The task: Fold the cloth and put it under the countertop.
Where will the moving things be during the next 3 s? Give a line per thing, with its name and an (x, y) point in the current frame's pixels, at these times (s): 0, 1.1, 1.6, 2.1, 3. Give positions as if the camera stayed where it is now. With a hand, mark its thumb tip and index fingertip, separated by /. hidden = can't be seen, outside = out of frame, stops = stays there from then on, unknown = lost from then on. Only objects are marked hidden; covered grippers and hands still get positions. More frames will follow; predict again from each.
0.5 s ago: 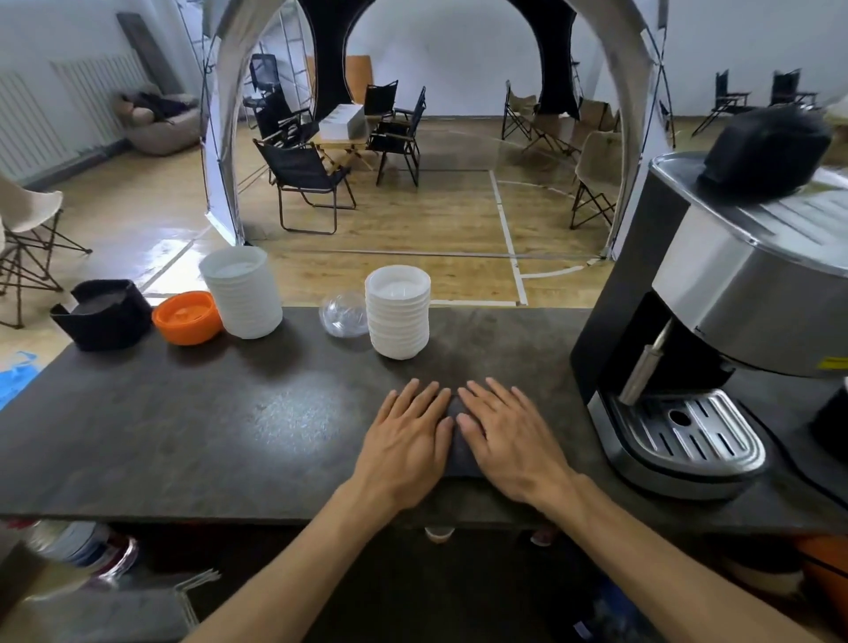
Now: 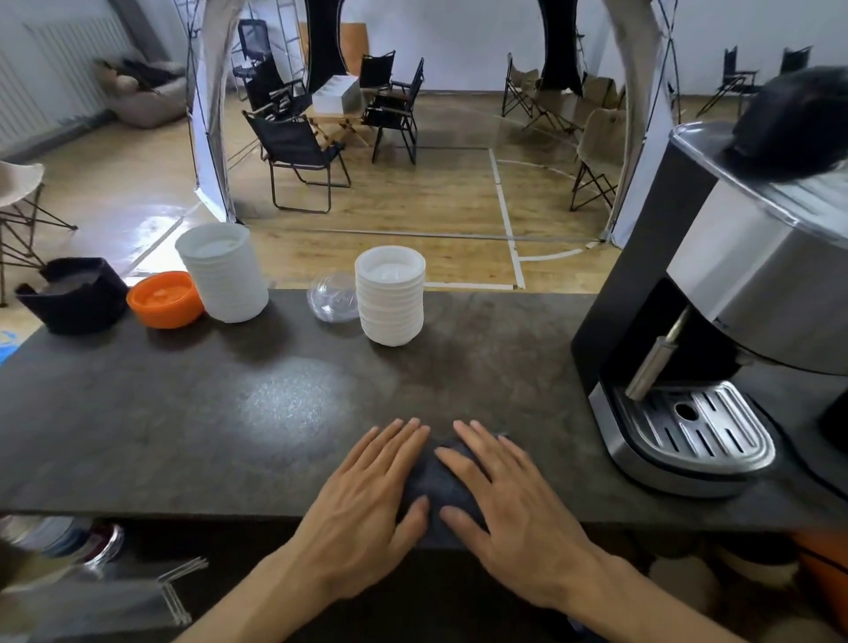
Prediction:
dark blue-gray cloth: (439, 488) (182, 392) outside (245, 515) (314, 610)
left hand: (429, 501)/(429, 425) (156, 393)/(176, 360) outside/(8, 441) (207, 564)/(240, 461) (281, 599)/(273, 565)
right hand: (444, 504)/(437, 438) (159, 409)/(206, 356) outside/(22, 441) (282, 576)/(267, 475) (344, 596)/(371, 563)

